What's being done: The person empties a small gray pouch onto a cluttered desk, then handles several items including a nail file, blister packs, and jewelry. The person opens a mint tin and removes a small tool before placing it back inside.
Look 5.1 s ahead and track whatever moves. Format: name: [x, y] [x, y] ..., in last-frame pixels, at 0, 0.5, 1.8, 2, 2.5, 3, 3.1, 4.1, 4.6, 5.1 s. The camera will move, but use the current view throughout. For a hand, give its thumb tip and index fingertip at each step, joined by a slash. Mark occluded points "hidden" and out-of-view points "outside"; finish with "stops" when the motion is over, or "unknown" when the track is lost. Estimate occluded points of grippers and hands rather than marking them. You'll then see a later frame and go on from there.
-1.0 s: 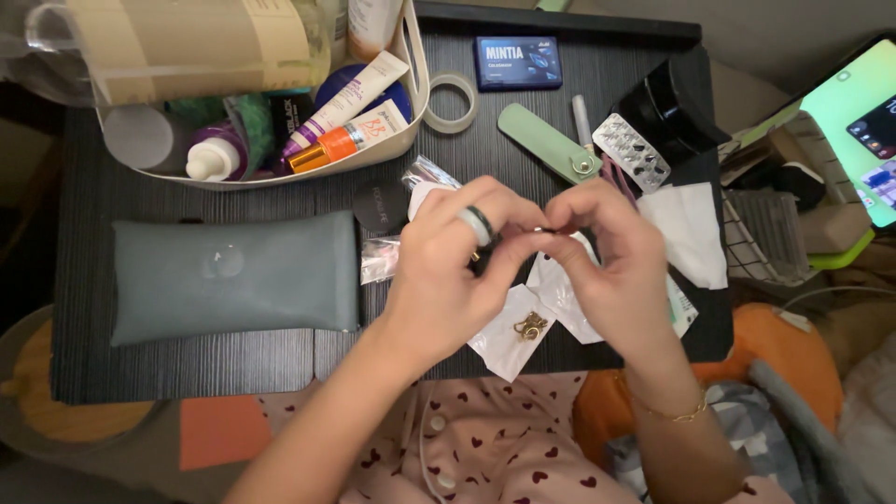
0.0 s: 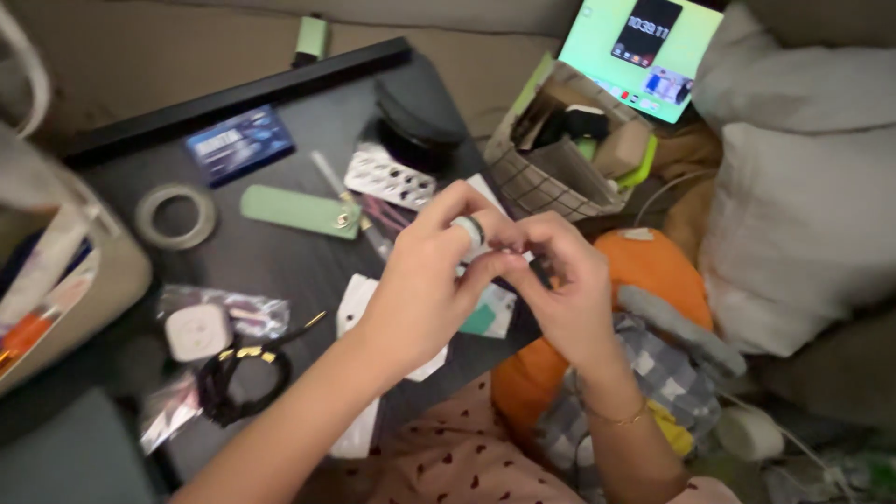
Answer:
green manicure case: hidden hidden hidden hidden hidden hidden hidden [526, 184] [286, 351] [196, 421]
white and black earbud case: [585, 118] [585, 118] [583, 81] [552, 96] [537, 104] [535, 113] stops
left hand: [512, 261]/[511, 243] [545, 140]/[556, 128] [513, 195]/[545, 144] [516, 194]/[546, 143] [517, 195]/[546, 139] [514, 193]/[548, 132] [513, 191]/[546, 131] [474, 196]/[505, 119] [303, 404]/[224, 321] [233, 449]/[137, 392]
right hand: [502, 256]/[507, 244] [593, 195]/[601, 157] [592, 81]/[606, 59] [566, 71]/[577, 63] [549, 74]/[550, 81] [548, 93]/[571, 75] [556, 131]/[571, 104] [522, 240]/[565, 111] [315, 397]/[264, 299] [227, 458]/[149, 377]

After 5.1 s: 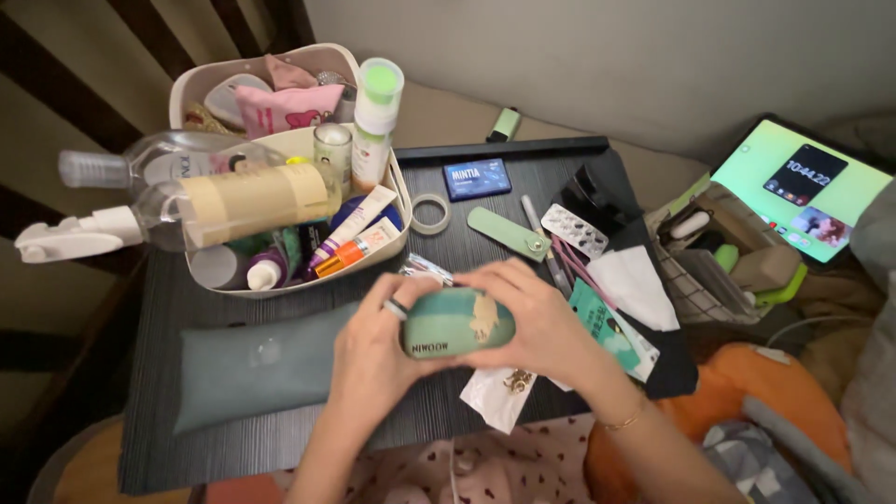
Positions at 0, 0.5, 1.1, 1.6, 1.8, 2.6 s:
green manicure case: [456, 323] [453, 318] [459, 334] [481, 347] [486, 361] [486, 358]
thin metal tweezers: hidden hidden [395, 279] [469, 309] [488, 307] [471, 284]
left hand: [456, 358]/[435, 290] [374, 324]/[373, 267] [414, 298]/[397, 266] [468, 299]/[454, 243] [502, 322]/[498, 263] [483, 285]/[482, 239]
right hand: [462, 357]/[459, 280] [489, 329]/[495, 334] [491, 337]/[500, 352] [514, 347]/[523, 363] [525, 348]/[544, 366] [540, 343]/[566, 371]

